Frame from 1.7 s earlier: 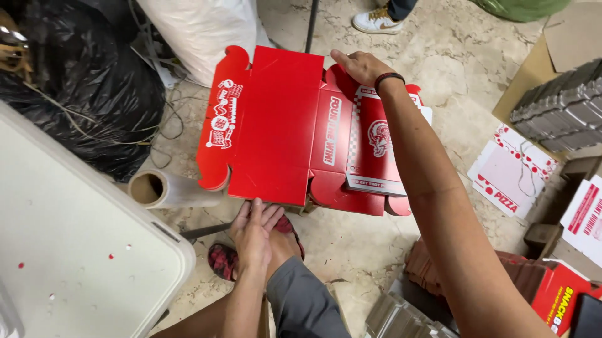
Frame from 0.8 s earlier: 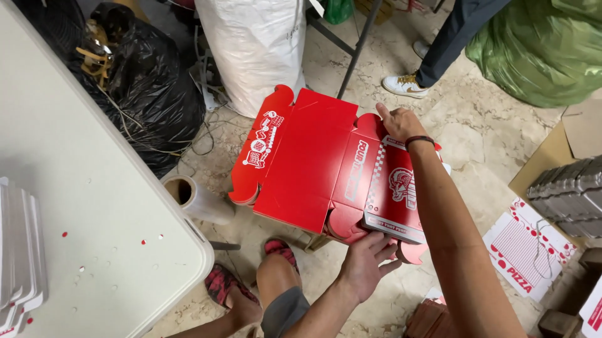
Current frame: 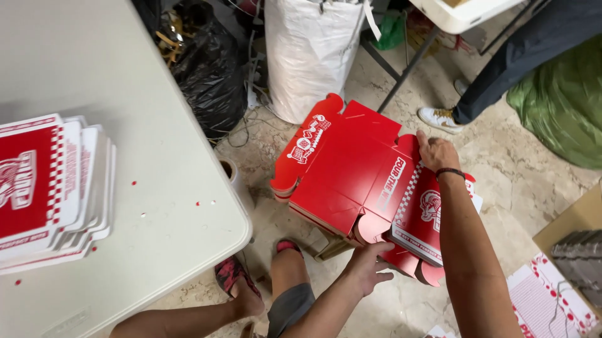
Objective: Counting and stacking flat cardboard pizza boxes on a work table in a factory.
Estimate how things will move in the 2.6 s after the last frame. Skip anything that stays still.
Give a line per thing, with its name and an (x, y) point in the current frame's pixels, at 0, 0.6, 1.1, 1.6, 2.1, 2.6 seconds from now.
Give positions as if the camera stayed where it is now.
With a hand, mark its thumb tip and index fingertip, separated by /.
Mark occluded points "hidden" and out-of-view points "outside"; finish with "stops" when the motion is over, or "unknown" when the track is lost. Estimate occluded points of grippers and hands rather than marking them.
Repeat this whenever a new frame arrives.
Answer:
stack of red flat pizza boxes: (371, 180) (368, 174) (366, 170) (343, 182) stops
thick bundle of red flat pizza boxes: (24, 183) (24, 183) (24, 183) (24, 183) (24, 183) outside
left hand: (392, 246)/(392, 243) (279, 195)/(262, 170) (285, 184)/(276, 168) (253, 291)/(255, 264) outside outside
right hand: (419, 130)/(425, 152) (383, 117)/(397, 124) (379, 115)/(394, 121) (350, 140)/(356, 119) (122, 178)/(145, 156) (97, 177)/(122, 151)

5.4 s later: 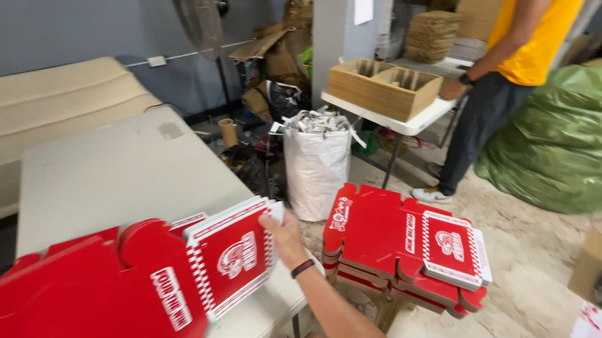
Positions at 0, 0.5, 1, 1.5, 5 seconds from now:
thick bundle of red flat pizza boxes: (141, 286) (132, 321) (137, 308) (130, 310) outside
left hand: (47, 299)/(25, 292) outside outside outside unknown
right hand: (255, 216)/(258, 213) (273, 225)/(275, 189) (266, 217)/(261, 199) (258, 202)/(258, 195) outside/(369, 335)

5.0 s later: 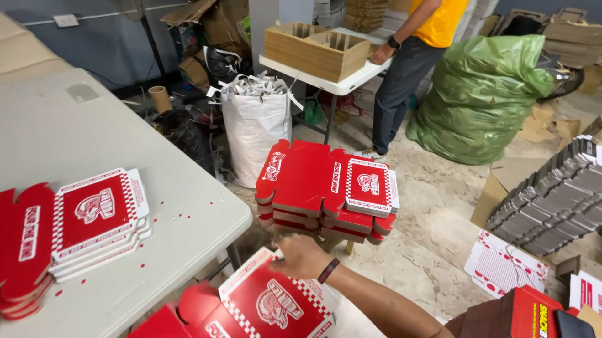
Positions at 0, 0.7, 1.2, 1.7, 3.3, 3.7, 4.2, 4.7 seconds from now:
thick bundle of red flat pizza boxes: (230, 315) outside outside outside (249, 305) outside outside outside
right hand: (268, 269)/(287, 260) (219, 289)/(236, 294) (186, 337)/(219, 312) outside (200, 319)/(224, 298) outside/(221, 328) (283, 267)/(266, 295) (293, 303)/(283, 320)

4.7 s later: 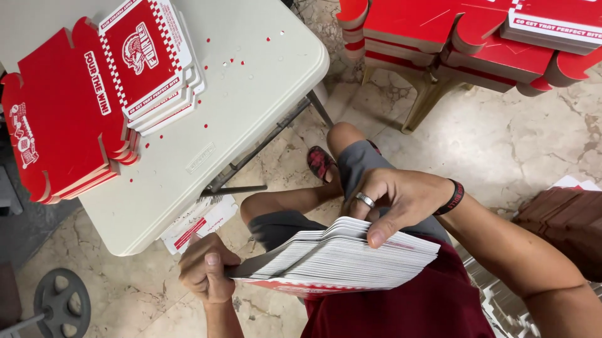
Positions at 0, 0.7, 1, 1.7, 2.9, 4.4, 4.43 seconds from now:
thick bundle of red flat pizza boxes: (320, 263) (316, 258) (315, 258) (317, 260) (313, 260) (307, 256) (307, 256)
right hand: (372, 247)/(357, 247) (369, 251)/(325, 227) (368, 257)/(326, 226) (371, 271)/(321, 230) (359, 269)/(317, 231) (351, 262)/(311, 222) (351, 261)/(312, 222)

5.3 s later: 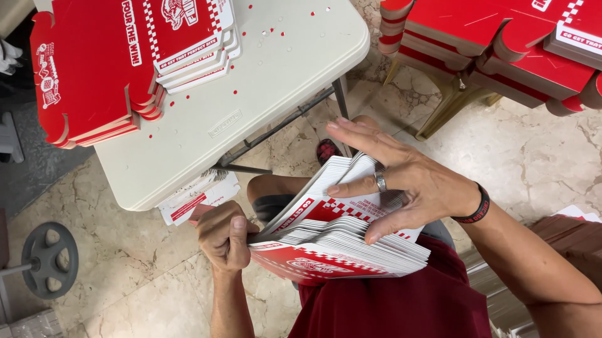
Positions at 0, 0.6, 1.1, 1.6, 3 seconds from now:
thick bundle of red flat pizza boxes: (329, 230) (327, 230) (327, 231) (317, 235) (314, 221)
left hand: (238, 216)/(254, 234) (240, 214)/(256, 232) (241, 215)/(258, 231) (317, 141)/(310, 166) (70, 289)/(43, 293)
right hand: (369, 242)/(332, 195) (368, 226)/(330, 202) (363, 243)/(331, 202) (412, 181)/(400, 172) (357, 106)/(359, 98)

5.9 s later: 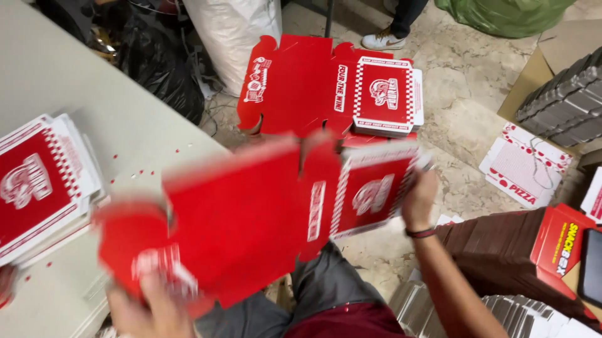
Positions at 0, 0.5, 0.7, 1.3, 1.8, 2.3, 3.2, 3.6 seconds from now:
thick bundle of red flat pizza boxes: (282, 211) (325, 73) (328, 82) (329, 82) (328, 82) (330, 83) (332, 94) (335, 96)
left hand: (147, 263)/(135, 263) (244, 45)/(243, 47) (252, 55)/(247, 54) (241, 103)/(254, 100) (242, 120)/(245, 109) (250, 139)/(239, 129) (296, 168)/(288, 161) (268, 145)/(278, 152)
right hand: (422, 172)/(414, 185) (426, 53)/(425, 57) (425, 69)/(424, 71) (410, 93)/(424, 117) (412, 90)/(426, 113) (407, 64)/(418, 67) (421, 68)/(411, 82) (433, 55)/(404, 71)

